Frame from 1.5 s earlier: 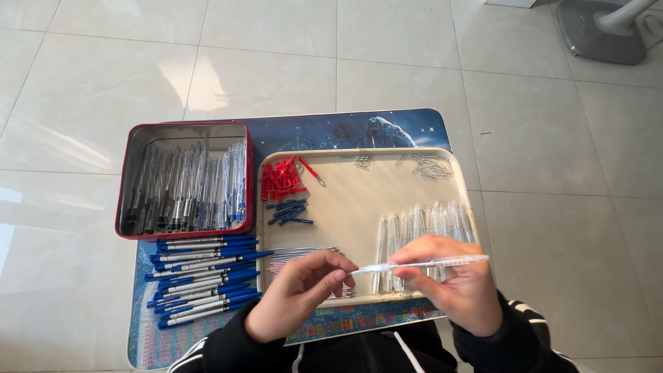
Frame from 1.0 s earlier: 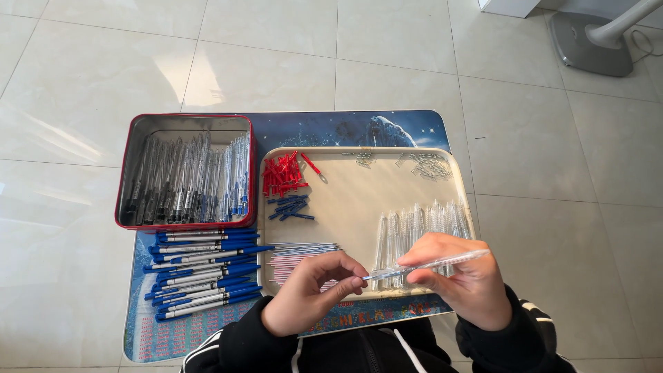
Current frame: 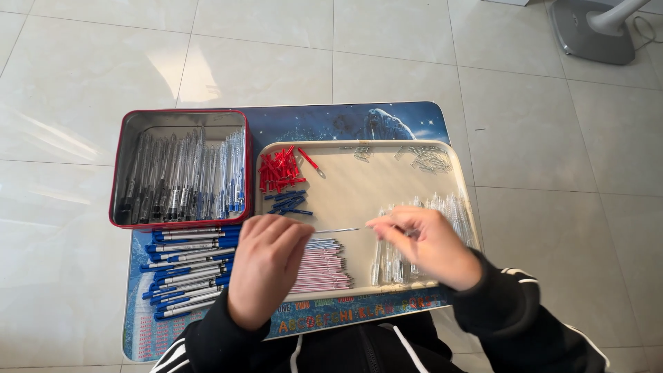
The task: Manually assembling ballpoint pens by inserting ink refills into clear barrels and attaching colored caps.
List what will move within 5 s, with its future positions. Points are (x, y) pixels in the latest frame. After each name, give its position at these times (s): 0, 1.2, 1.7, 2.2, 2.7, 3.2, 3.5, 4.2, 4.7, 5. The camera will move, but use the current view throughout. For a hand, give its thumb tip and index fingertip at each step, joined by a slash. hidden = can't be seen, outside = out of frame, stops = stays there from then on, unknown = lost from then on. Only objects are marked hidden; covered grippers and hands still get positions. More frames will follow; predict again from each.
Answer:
clear pen barrel: (402, 228) (371, 142) (404, 170) (380, 240) hidden hidden hidden hidden hidden hidden
thin blue ink refill: (329, 231) (310, 237) hidden hidden hidden hidden hidden hidden hidden hidden
clear pen barrel: hidden hidden hidden hidden hidden hidden (207, 145) (416, 264) stops
left hand: (308, 235)/(310, 236) (291, 242)/(291, 239) (314, 253)/(313, 244) (332, 258)/(329, 252) (220, 189)/(212, 204) (220, 190)/(211, 202) (207, 177)/(198, 183) (360, 284)/(358, 270) (363, 280)/(358, 272) (356, 276)/(349, 276)
right hand: (376, 231)/(365, 228) (367, 156)/(368, 154) (402, 181)/(395, 150) (386, 245)/(389, 203) (382, 245)/(401, 195) (383, 247)/(398, 202) (386, 248)/(390, 215) (413, 262)/(389, 261) (408, 272)/(388, 262) (410, 268)/(389, 262)

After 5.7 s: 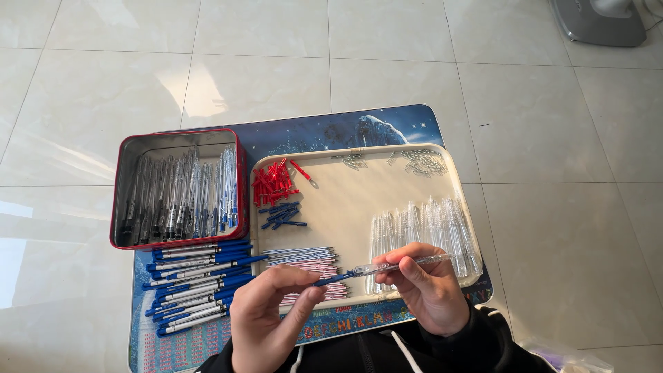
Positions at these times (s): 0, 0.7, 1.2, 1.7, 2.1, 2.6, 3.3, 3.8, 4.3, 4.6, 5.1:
clear pen barrel: (404, 264) (406, 261) (417, 256) (400, 269) (411, 265) (471, 233) (416, 218) (352, 160) (367, 161) (391, 231) hidden
blue pen plunger: (331, 280) (312, 269) (275, 216) hidden hidden hidden hidden hidden hidden hidden hidden
thin blue ink refill: hidden (368, 267) (372, 258) (359, 270) (366, 275) (345, 276) (301, 244) (298, 248) hidden hidden hidden
left hand: (320, 291)/(318, 280) (286, 286)/(287, 279) (265, 219)/(264, 226) (331, 275)/(342, 261) (343, 285)/(352, 284) (333, 284)/(337, 286) (281, 248)/(286, 245) (271, 257)/(281, 256) (287, 264)/(285, 262) (299, 266)/(296, 264) (234, 237)/(233, 236)
right hand: (404, 262)/(390, 261) (409, 258)/(397, 258) (411, 256)/(400, 253) (381, 276)/(369, 266) (382, 275)/(383, 267) (480, 225)/(438, 242) (390, 226)/(384, 219) (346, 176)/(348, 176) (378, 174)/(388, 194) (387, 243)/(384, 209) (379, 249)/(382, 222)

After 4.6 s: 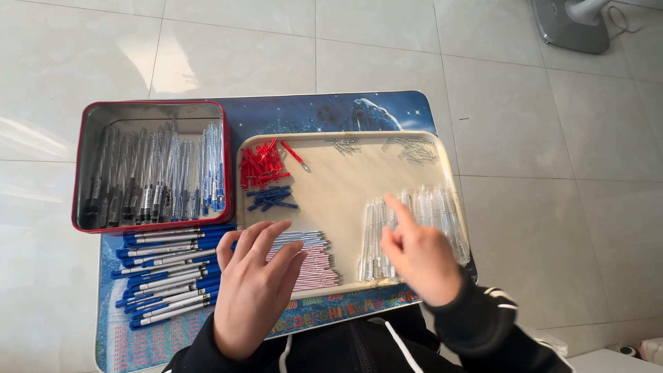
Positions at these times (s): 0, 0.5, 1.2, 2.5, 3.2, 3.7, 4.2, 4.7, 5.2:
clear pen barrel: hidden hidden hidden (404, 264) (412, 246) (418, 239) (419, 254) (504, 206) (396, 218)
blue pen plunger: hidden hidden hidden (352, 281) (308, 224) (270, 194) hidden hidden hidden
thin blue ink refill: hidden hidden hidden hidden (373, 255) (375, 245) (365, 259) (341, 253) (314, 223)
left hand: (301, 254)/(298, 252) (230, 223)/(229, 221) (207, 186)/(198, 193) (346, 291)/(340, 283) (280, 236)/(285, 232) (253, 193)/(257, 196) (338, 265)/(353, 258) (331, 264)/(347, 263) (277, 226)/(296, 209)
right hand: (387, 232)/(386, 197) (375, 238)/(379, 210) (370, 245)/(378, 206) (385, 276)/(370, 268) (410, 251)/(394, 246) (408, 244)/(394, 236) (386, 266)/(383, 253) (491, 202)/(457, 213) (371, 225)/(356, 216)

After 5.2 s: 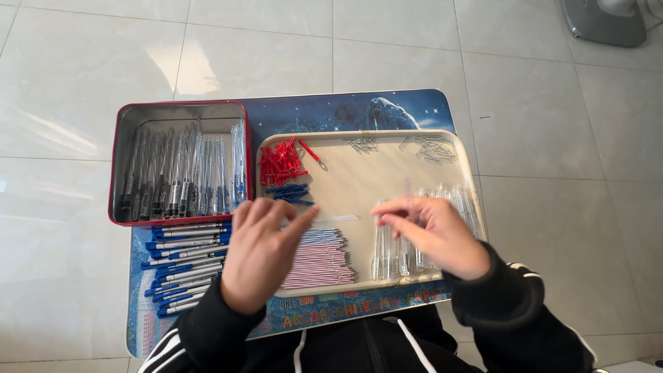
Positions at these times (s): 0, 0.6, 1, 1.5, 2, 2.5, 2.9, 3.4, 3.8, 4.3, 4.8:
clear pen barrel: (410, 216) (384, 134) (357, 140) (381, 135) (383, 233) hidden hidden hidden hidden hidden hidden
thin blue ink refill: (329, 220) (315, 229) hidden hidden hidden hidden hidden hidden hidden hidden hidden
clear pen barrel: hidden hidden hidden hidden hidden hidden hidden (398, 254) (407, 261) (404, 257) (420, 233)
blue pen plunger: hidden hidden hidden hidden hidden hidden hidden (353, 259) (357, 272) (354, 267) (333, 214)
left hand: (293, 222)/(312, 206) (279, 235)/(301, 220) (282, 233)/(298, 219) (282, 242)/(300, 228) (286, 241)/(303, 227) (239, 181)/(226, 187) (236, 185)/(225, 185) (331, 262)/(340, 260) (352, 284)/(349, 272) (348, 271)/(340, 267) (307, 233)/(311, 232)
right hand: (385, 223)/(371, 213) (378, 158)/(376, 154) (351, 161)/(357, 162) (397, 156)/(383, 133) (386, 242)/(389, 198) (375, 244)/(398, 188) (382, 244)/(406, 187) (392, 269)/(363, 250) (395, 269)/(381, 263) (397, 264)/(383, 258) (422, 230)/(410, 238)

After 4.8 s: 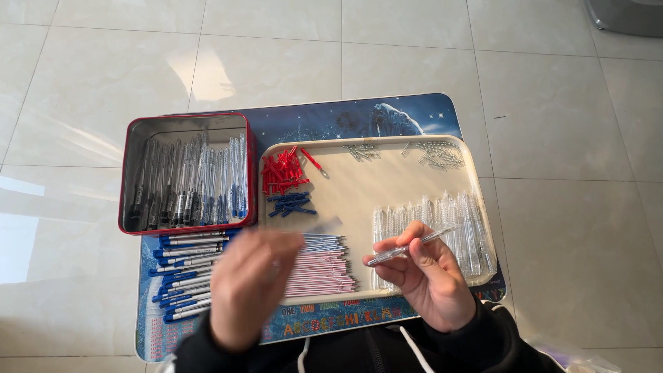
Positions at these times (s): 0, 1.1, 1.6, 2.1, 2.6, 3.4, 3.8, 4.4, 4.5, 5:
clear pen barrel: (412, 246) (437, 254) (404, 250) (407, 161) (370, 145) (398, 242) hidden hidden hidden hidden
thin blue ink refill: (387, 255) (377, 263) (340, 258) (313, 235) hidden hidden hidden hidden hidden hidden
left hand: (295, 247)/(299, 246) (351, 269)/(361, 275) (325, 261)/(330, 254) (286, 234)/(296, 233) (271, 245)/(290, 239) (291, 261)/(290, 250) (216, 208)/(206, 210) (212, 201)/(197, 204) (210, 200)/(196, 203) (269, 269)/(277, 269)
right hand: (415, 243)/(403, 251) (404, 260)/(393, 253) (370, 254)/(364, 262) (392, 189)/(386, 177) (363, 170)/(369, 166) (398, 252)/(401, 239) (389, 254)/(402, 238) (386, 258)/(393, 239) (387, 257)/(393, 240) (381, 287)/(372, 264)

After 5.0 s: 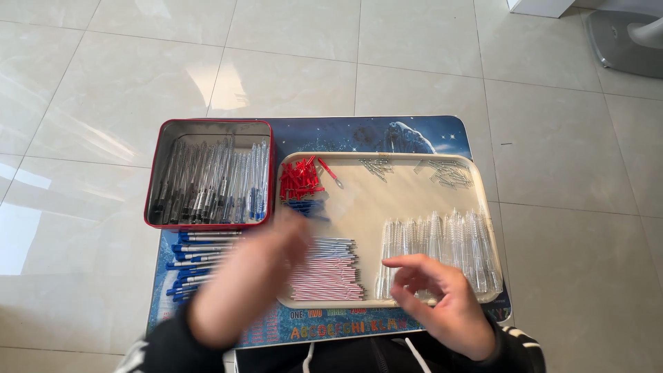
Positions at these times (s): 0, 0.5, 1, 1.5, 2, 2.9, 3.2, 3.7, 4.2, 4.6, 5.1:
clear pen barrel: (323, 212) (418, 287) (415, 291) (419, 289) (426, 282) (423, 280) (447, 266) (443, 261) (426, 276) (459, 267) (419, 251)
blue pen plunger: hidden (368, 291) (360, 294) (357, 294) (351, 291) (336, 284) (311, 221) (306, 208) hidden hidden hidden
thin blue ink refill: hidden hidden hidden hidden hidden (389, 283) (405, 267) (390, 260) (386, 275) (381, 278) (359, 259)
left hand: (288, 264)/(297, 265) (351, 298)/(353, 292) (352, 299)/(347, 292) (347, 297)/(344, 295) (334, 299)/(331, 290) (314, 298)/(312, 289) (293, 232)/(294, 239) (291, 211)/(291, 218) (354, 271)/(369, 276) (359, 283)/(369, 287) (338, 265)/(346, 260)
right hand: (393, 289)/(385, 268) (417, 295)/(407, 280) (414, 300)/(409, 285) (421, 297)/(411, 283) (428, 286)/(418, 276) (430, 279)/(421, 272) (462, 267)/(453, 260) (448, 264)/(438, 252) (409, 282)/(402, 268) (439, 273)/(427, 270) (387, 250)/(383, 259)

